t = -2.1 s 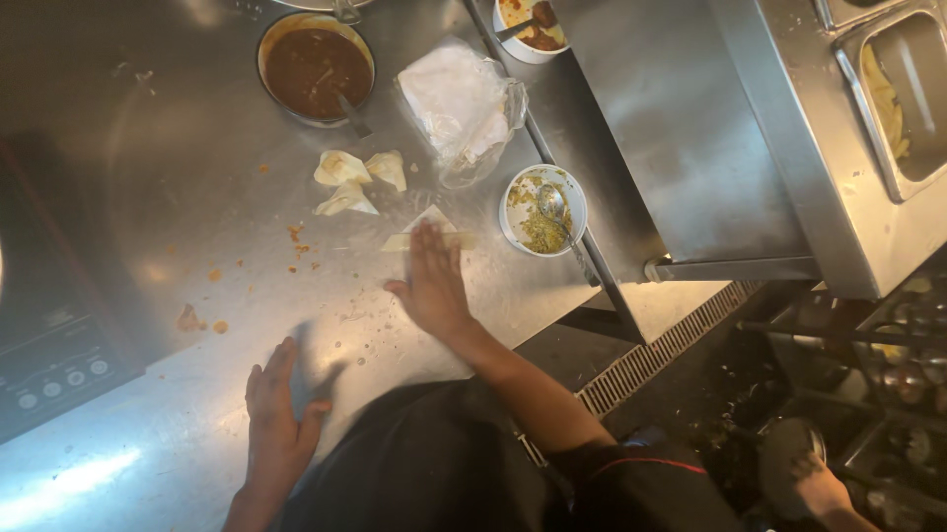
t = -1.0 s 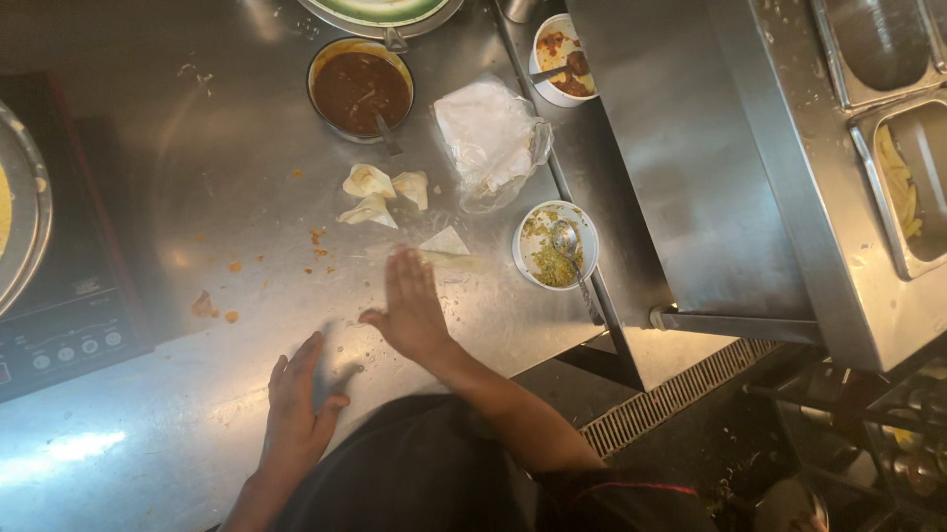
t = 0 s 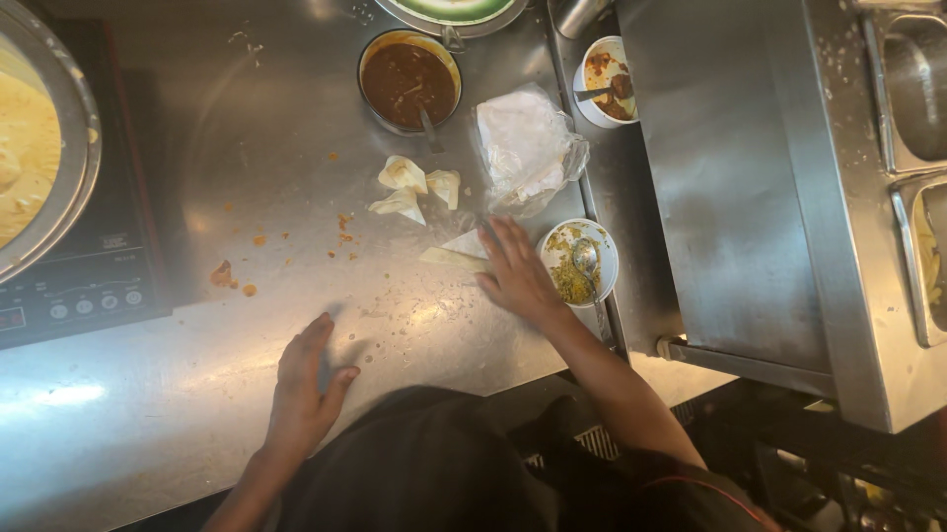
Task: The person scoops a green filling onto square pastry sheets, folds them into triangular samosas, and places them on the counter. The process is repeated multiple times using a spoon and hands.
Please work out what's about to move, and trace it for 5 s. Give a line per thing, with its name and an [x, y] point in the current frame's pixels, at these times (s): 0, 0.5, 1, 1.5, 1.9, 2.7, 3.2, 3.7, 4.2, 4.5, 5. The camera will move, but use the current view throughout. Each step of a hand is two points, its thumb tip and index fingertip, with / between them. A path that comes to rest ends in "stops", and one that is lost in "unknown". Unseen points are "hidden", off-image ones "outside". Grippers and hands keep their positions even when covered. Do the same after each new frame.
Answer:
folded pastry sheet with filling: [463, 251] [463, 251] [463, 251] [463, 251] [463, 251] [463, 251] [460, 253] [459, 251] [453, 255] [456, 256] [455, 273]
left hand: [355, 369]/[327, 323] [343, 367]/[317, 321] [353, 373]/[328, 327] [353, 363]/[337, 315] [379, 351]/[361, 304] [396, 348]/[381, 314] [380, 348]/[367, 316] [378, 351]/[366, 320] [381, 354]/[372, 326] [383, 358]/[376, 333] [447, 311]/[441, 278]
right hand: [475, 274]/[481, 227] [455, 273]/[468, 222] [419, 300]/[466, 254] [399, 306]/[440, 255] [471, 284]/[500, 245] [467, 235]/[463, 223] [468, 244]/[472, 237] [462, 266]/[462, 240] [455, 273]/[455, 246] [453, 276]/[447, 251] [451, 290]/[451, 274]

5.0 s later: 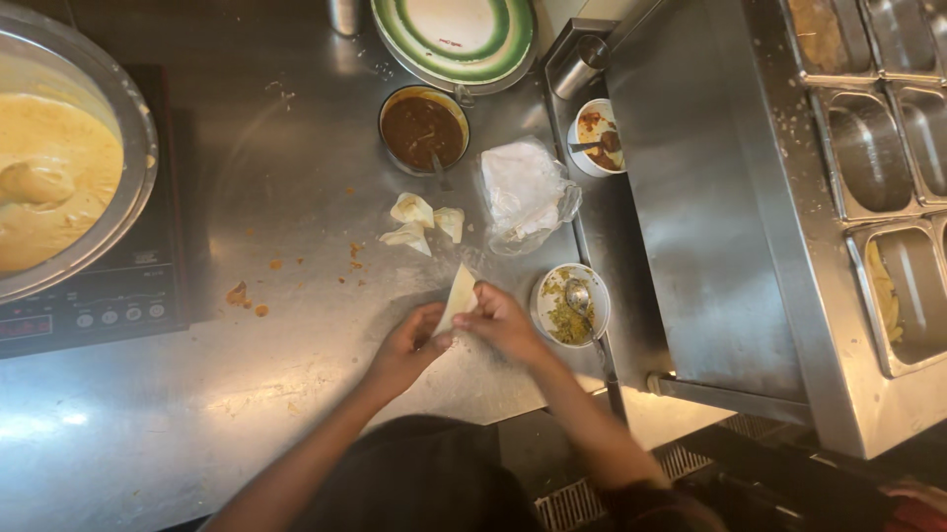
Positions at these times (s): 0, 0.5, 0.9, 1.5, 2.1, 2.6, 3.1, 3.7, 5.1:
folded pastry sheet with filling: [460, 301] [479, 320] [454, 307] [456, 303] [450, 337] [451, 344] [457, 342] [467, 344] [482, 340]
left hand: [451, 336]/[447, 306] [461, 334]/[464, 316] [433, 295]/[447, 285] [445, 292]/[448, 281] [445, 330]/[453, 323] [446, 334]/[442, 334] [449, 333]/[447, 330] [462, 331]/[459, 331] [477, 337]/[475, 337]
right hand: [455, 318]/[455, 303] [503, 309]/[501, 304] [483, 305]/[475, 301] [474, 295]/[474, 285] [463, 339]/[460, 323] [468, 348]/[479, 331] [470, 351]/[480, 331] [480, 343]/[480, 329] [491, 334]/[489, 327]

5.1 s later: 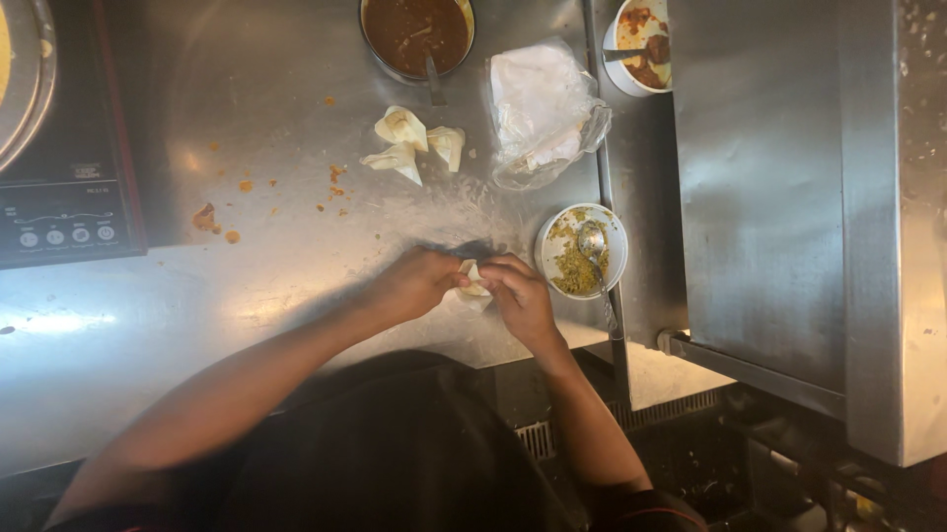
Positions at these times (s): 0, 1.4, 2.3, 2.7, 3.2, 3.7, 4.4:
folded pastry sheet with filling: [472, 284] [475, 264] [475, 263] [468, 255] [461, 246] [448, 239] [429, 227]
left hand: [466, 281]/[465, 280] [480, 257]/[466, 256] [474, 250]/[476, 237] [462, 251]/[470, 228] [452, 244]/[470, 234] unknown
right hand: [483, 278]/[482, 270] [480, 267]/[486, 246] [473, 261]/[478, 243] [462, 253]/[467, 233] [467, 238]/[476, 216] [346, 133]/[347, 111] [437, 221]/[442, 204]

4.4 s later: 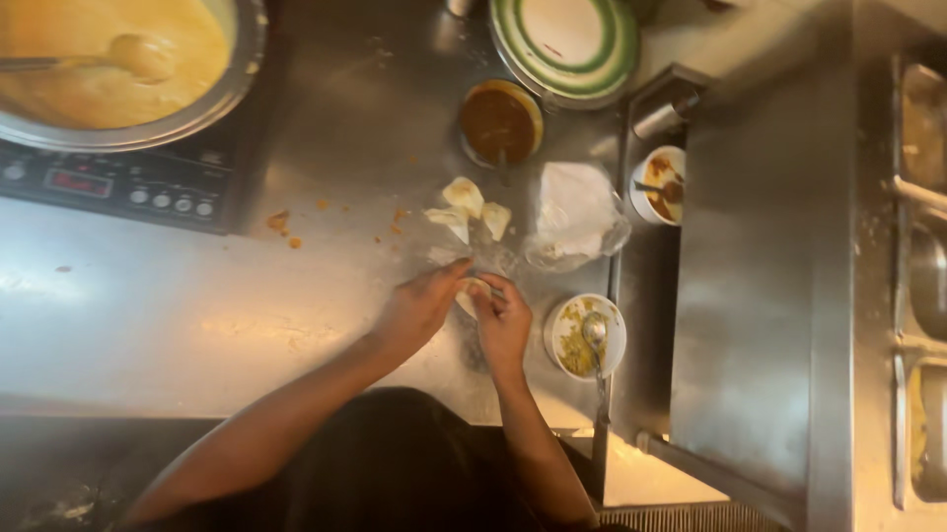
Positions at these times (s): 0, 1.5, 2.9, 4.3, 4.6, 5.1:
folded pastry sheet with filling: [469, 293] [457, 291] [458, 295] [480, 276] stops
left hand: [460, 289]/[469, 258] [452, 274]/[459, 274] [461, 278]/[462, 273] [474, 270]/[483, 254] [483, 267]/[493, 250] [465, 268]/[491, 249]
right hand: [473, 289]/[481, 275] [464, 295]/[466, 289] [465, 293]/[470, 279] [487, 280]/[487, 268] stops

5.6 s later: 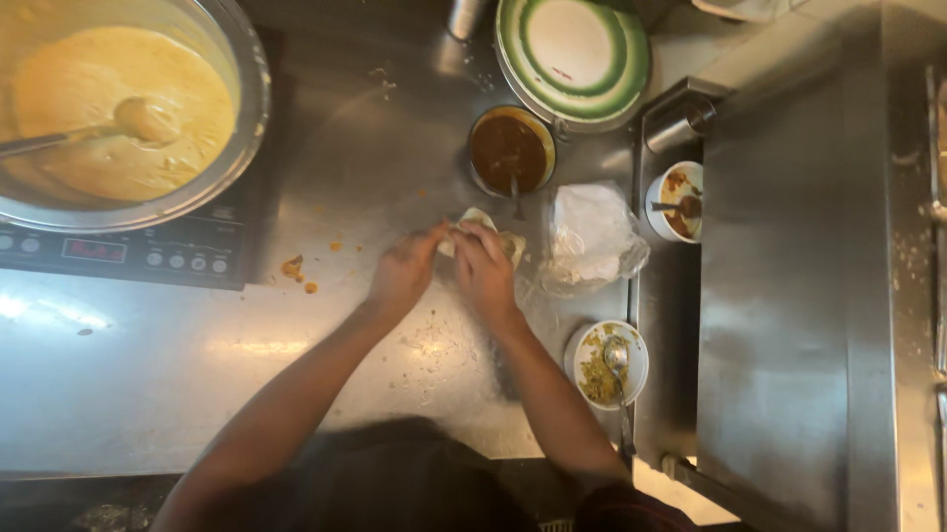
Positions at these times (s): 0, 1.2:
folded pastry sheet with filling: [448, 242] [425, 209]
left hand: [438, 238]/[451, 213] [415, 204]/[426, 177]
right hand: [457, 241]/[451, 230] [437, 217]/[429, 200]

